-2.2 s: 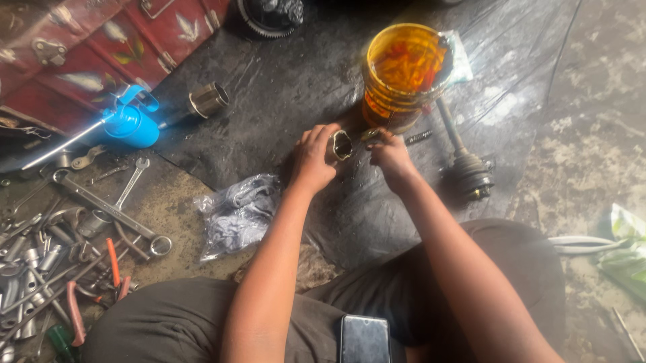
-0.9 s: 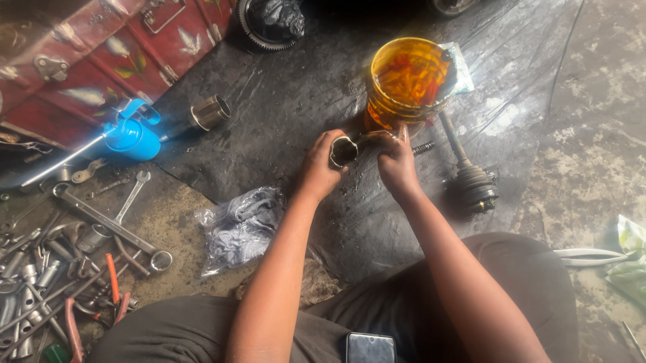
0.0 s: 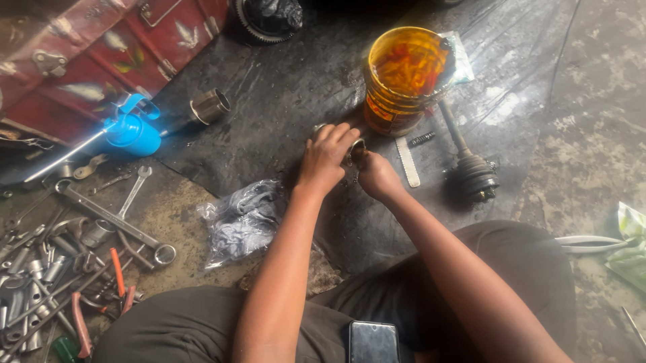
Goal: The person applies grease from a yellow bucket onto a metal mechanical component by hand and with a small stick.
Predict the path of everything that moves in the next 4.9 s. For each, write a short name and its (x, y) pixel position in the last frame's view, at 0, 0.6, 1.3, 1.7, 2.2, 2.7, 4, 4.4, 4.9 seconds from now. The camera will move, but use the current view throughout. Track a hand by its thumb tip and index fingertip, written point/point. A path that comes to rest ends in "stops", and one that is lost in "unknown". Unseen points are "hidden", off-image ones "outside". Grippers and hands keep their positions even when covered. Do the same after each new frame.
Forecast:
metal CV joint cup housing: (348, 149) (341, 145) (336, 140) (330, 151) (337, 149) stops
left hand: (339, 160)/(356, 132) (331, 158)/(344, 126) (333, 155)/(332, 119) (347, 169)/(333, 131) stops
right hand: (362, 166)/(351, 157) (369, 159)/(359, 143) (365, 157)/(344, 138) (383, 138)/(360, 137) (408, 128)/(422, 80) (407, 141)/(420, 119) (407, 125)/(384, 89) (396, 117)/(423, 73) (424, 132)/(419, 94)

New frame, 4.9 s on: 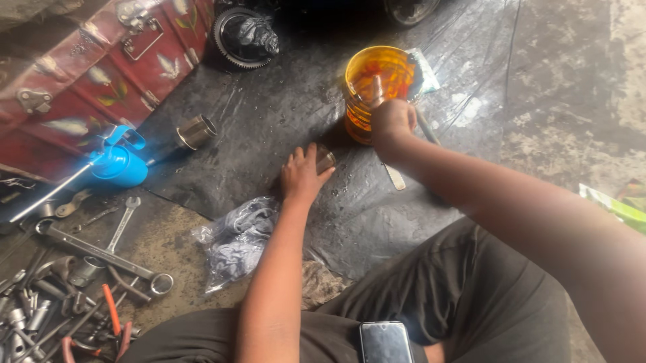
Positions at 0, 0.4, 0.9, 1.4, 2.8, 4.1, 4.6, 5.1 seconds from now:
dirty beige rag: (316, 282) (316, 282) (316, 282) (316, 282) (322, 280) (327, 178) (322, 186) (258, 159)
left hand: (331, 171)/(312, 143) (332, 170)/(312, 143) (333, 171)/(314, 143) (332, 170)/(314, 143) (312, 261)/(302, 252) (327, 173)/(326, 180) (308, 178)/(316, 187) (233, 163)/(242, 150)
right hand: (399, 136)/(389, 104) (398, 140)/(380, 90) (359, 158)/(362, 142) (417, 102)/(373, 98) (370, 164)/(368, 127) (342, 171)/(308, 176) (319, 205)/(303, 206) (353, 170)/(314, 182)

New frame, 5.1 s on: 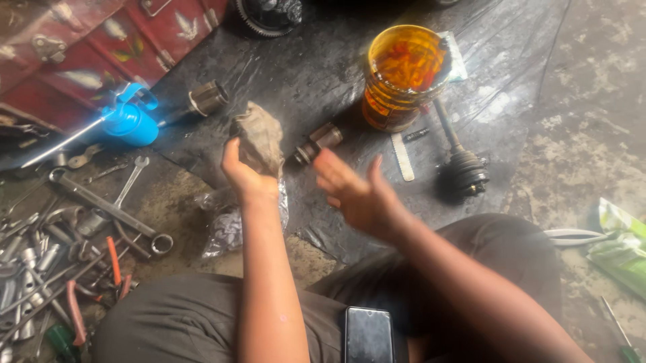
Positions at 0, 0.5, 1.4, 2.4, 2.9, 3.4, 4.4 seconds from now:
metal CV joint cup housing: (319, 142) (319, 142) (319, 142) (329, 156) (355, 140) (344, 144) (334, 160)
dirty beige rag: (260, 138) (346, 169) (303, 215) (314, 214) stops
left hand: (236, 139)/(246, 126) (318, 132)/(331, 137) (313, 172)/(296, 178) (345, 173)/(334, 135) (377, 170)/(365, 116) (360, 163)/(345, 131) (327, 169)/(335, 149)
right hand: (357, 160)/(316, 167) (364, 160)/(335, 183) (349, 176)/(343, 145) (376, 148)/(364, 126) (344, 176)/(351, 132) (357, 170)/(361, 115) (366, 163)/(343, 160)

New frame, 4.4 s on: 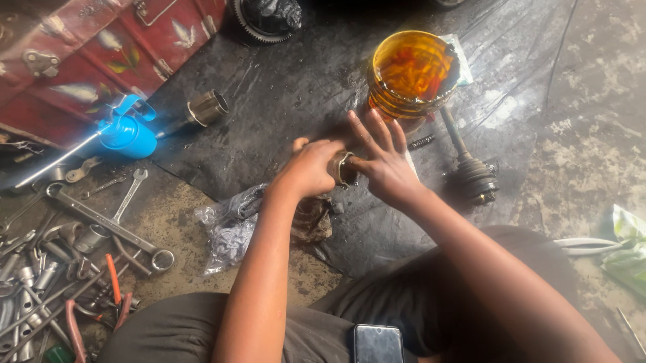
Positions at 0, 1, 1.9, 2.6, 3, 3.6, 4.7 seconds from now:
metal CV joint cup housing: (340, 167) (346, 146) (327, 139) (322, 144) (325, 144) (328, 145) (346, 178)
left hand: (333, 176)/(342, 155) (341, 151)/(345, 123) (325, 148)/(319, 116) (323, 150)/(312, 128) (323, 148)/(316, 131) (325, 155)/(318, 134) (346, 183)/(350, 160)
right hand: (374, 170)/(350, 166) (361, 188)/(349, 151) (378, 188)/(367, 157) (488, 112)/(485, 85) (449, 113)/(459, 62) (465, 129)/(453, 80) (379, 175)/(350, 176)

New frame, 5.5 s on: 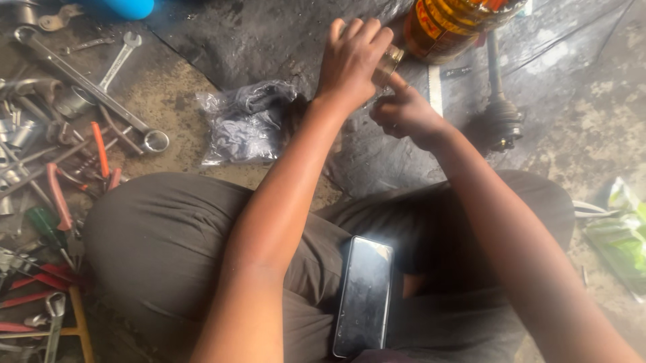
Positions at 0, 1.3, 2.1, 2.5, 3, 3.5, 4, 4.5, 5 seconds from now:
metal CV joint cup housing: (382, 58) (418, 51) (376, 45) (383, 56) (365, 38) (374, 47) (371, 35) (369, 45) (365, 52)
left hand: (370, 66)/(386, 42) (426, 79)/(420, 29) (374, 57)/(388, 21) (374, 65)/(399, 35) (387, 36)/(402, 19) (395, 44)/(410, 23) (358, 38)/(372, 7) (361, 58)/(370, 16) (357, 64)/(362, 32)
right hand: (380, 113)/(372, 76) (422, 47)/(400, 49) (402, 71)/(381, 44) (383, 90)/(373, 71) (397, 84)/(378, 65) (393, 86)/(378, 56) (428, 58)/(412, 38) (471, 27)/outside (456, 70)/(472, 20)

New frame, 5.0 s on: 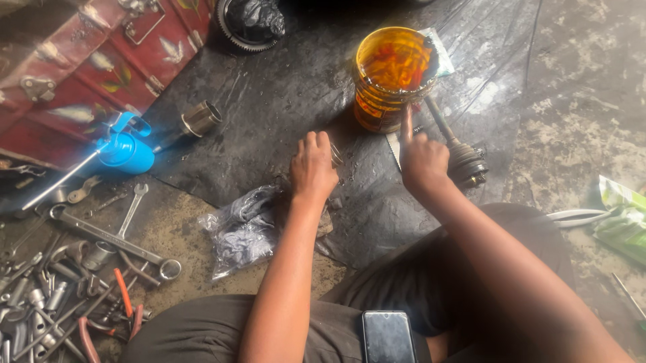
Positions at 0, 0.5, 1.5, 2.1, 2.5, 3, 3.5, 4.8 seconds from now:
metal CV joint cup housing: (330, 154) (332, 151) (339, 156) (345, 165) (342, 153) (340, 160) (327, 163) (308, 160)
dirty beige rag: (323, 221) (323, 221) (323, 221) (323, 221) (323, 221) (323, 221) (323, 221) (343, 181)
left hand: (326, 164)/(323, 141) (334, 161)/(326, 140) (345, 167)/(332, 143) (347, 177)/(341, 152) (356, 168)/(344, 134) (352, 177)/(341, 141) (336, 183)/(334, 149) (347, 160)/(341, 148)
right hand: (411, 148)/(410, 109) (417, 121)/(394, 101) (424, 103)/(425, 86) (432, 158)/(415, 132) (435, 108)/(378, 100) (409, 124)/(374, 98) (364, 165)/(348, 151) (369, 150)/(330, 146)

